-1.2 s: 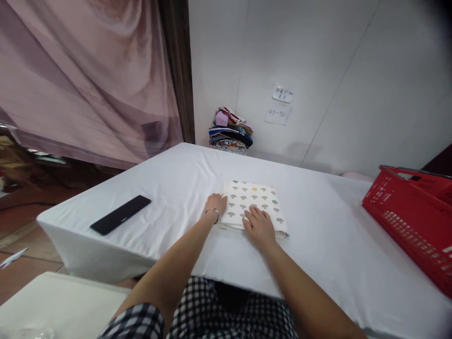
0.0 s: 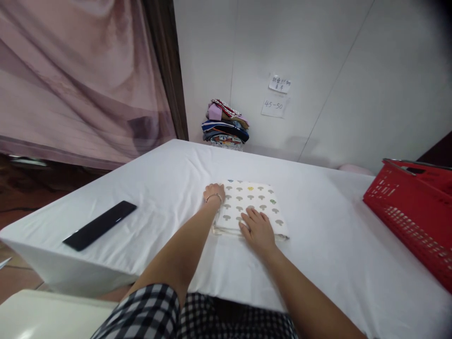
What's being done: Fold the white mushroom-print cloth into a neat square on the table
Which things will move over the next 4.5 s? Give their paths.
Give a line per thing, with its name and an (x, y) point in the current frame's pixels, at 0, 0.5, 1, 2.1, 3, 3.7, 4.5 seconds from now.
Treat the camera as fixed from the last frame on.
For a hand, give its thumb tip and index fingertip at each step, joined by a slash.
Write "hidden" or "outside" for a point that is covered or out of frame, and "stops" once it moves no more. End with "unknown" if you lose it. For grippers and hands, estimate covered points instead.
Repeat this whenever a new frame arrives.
white mushroom-print cloth: (250, 207) (250, 207) (250, 207) (267, 207) (271, 206) stops
left hand: (222, 185)/(218, 188) (232, 193)/(224, 187) (239, 210)/(234, 199) (250, 227)/(249, 220) (236, 199)/(238, 193) stops
right hand: (243, 224)/(240, 214) (243, 224)/(241, 215) (242, 224)/(239, 217) (296, 196)/(298, 186) (260, 214)/(259, 206) (245, 216)/(241, 204) (245, 215)/(240, 206)

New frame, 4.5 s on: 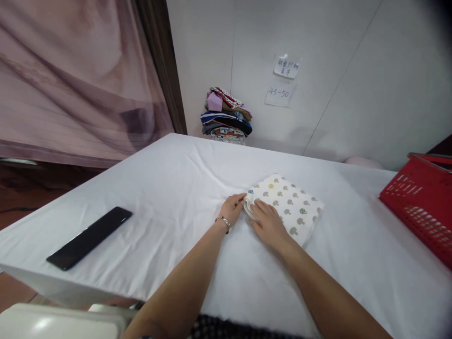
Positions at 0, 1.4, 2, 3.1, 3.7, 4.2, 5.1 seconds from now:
left hand: (242, 202)/(247, 195) (237, 201)/(242, 199) (242, 205)/(244, 199) (241, 202)/(243, 201) (242, 204)/(244, 203) (245, 205)/(249, 201) (243, 204)/(245, 204)
right hand: (254, 220)/(249, 210) (255, 220)/(249, 207) (255, 220)/(250, 208) (256, 214)/(253, 210) (263, 209)/(257, 211) (262, 210)/(256, 211) (256, 213)/(254, 210)

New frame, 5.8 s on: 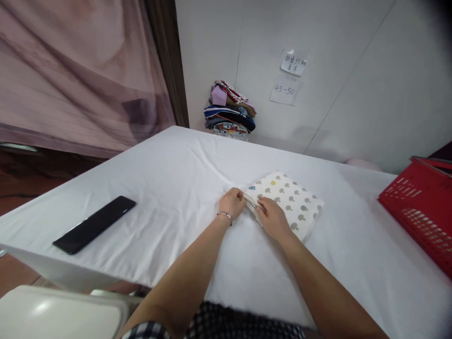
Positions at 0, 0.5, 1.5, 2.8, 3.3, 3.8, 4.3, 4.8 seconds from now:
white mushroom-print cloth: (285, 202) (285, 203) (282, 201) (282, 204) (280, 204) (274, 205) stops
left hand: (241, 198)/(243, 196) (243, 199)/(245, 190) (241, 197)/(244, 194) (253, 211)/(249, 199) (254, 191)/(245, 185) (249, 212)/(243, 208) (242, 212)/(242, 208) (267, 205)/(258, 191)
right hand: (260, 207)/(256, 204) (257, 210)/(254, 205) (278, 241)/(271, 221) (323, 208)/(329, 204) (310, 203)/(321, 195) (299, 191)/(299, 183) (284, 215)/(284, 205) (285, 214)/(284, 204)

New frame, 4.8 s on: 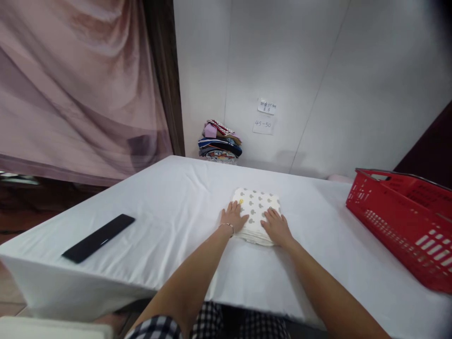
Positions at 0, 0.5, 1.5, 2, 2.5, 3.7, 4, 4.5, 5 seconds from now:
left hand: (248, 214)/(241, 204) (247, 215)/(241, 204) (249, 204)/(243, 194) (240, 219)/(236, 209) (235, 218)/(234, 212) (238, 227)/(239, 226) (237, 226)/(239, 227) (238, 229)/(240, 227) (240, 230)/(241, 225)
right hand: (263, 221)/(264, 213) (262, 205)/(268, 199) (262, 206)/(266, 200) (263, 206)/(267, 201) (267, 224)/(264, 219) (265, 231)/(262, 232) (265, 234)/(261, 234) (263, 234)/(260, 234) (268, 232)/(263, 233)

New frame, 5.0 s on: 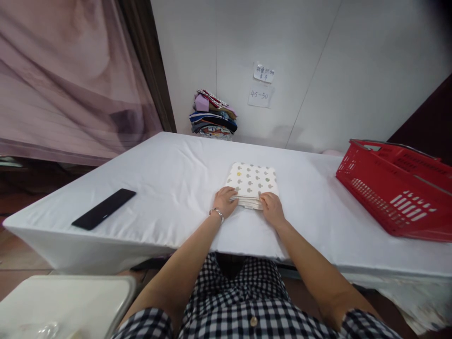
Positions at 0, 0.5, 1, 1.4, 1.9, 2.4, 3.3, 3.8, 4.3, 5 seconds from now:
left hand: (237, 199)/(238, 194) (235, 195)/(236, 197) (237, 198)/(237, 198) (240, 199)/(239, 197) (240, 199)/(239, 201) (241, 185)/(242, 185) (244, 190)/(241, 184) unknown
right hand: (262, 199)/(258, 201) (260, 201)/(257, 202) (259, 201)/(257, 202) (257, 203)/(255, 203) (252, 191)/(249, 191) (239, 206)/(240, 190) (254, 187)/(256, 181) (258, 177)/(262, 173) (236, 168)/(238, 165) (239, 176)/(242, 170)

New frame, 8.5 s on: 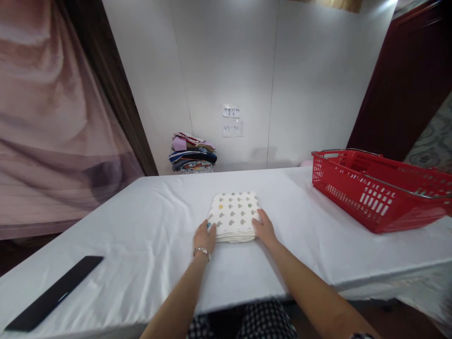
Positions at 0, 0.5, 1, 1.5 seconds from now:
white mushroom-print cloth: (235, 216) (235, 215) (228, 216) (221, 217)
right hand: (255, 219)/(257, 210) (256, 219)/(258, 209) (254, 219)/(252, 215) (248, 201)/(249, 198)

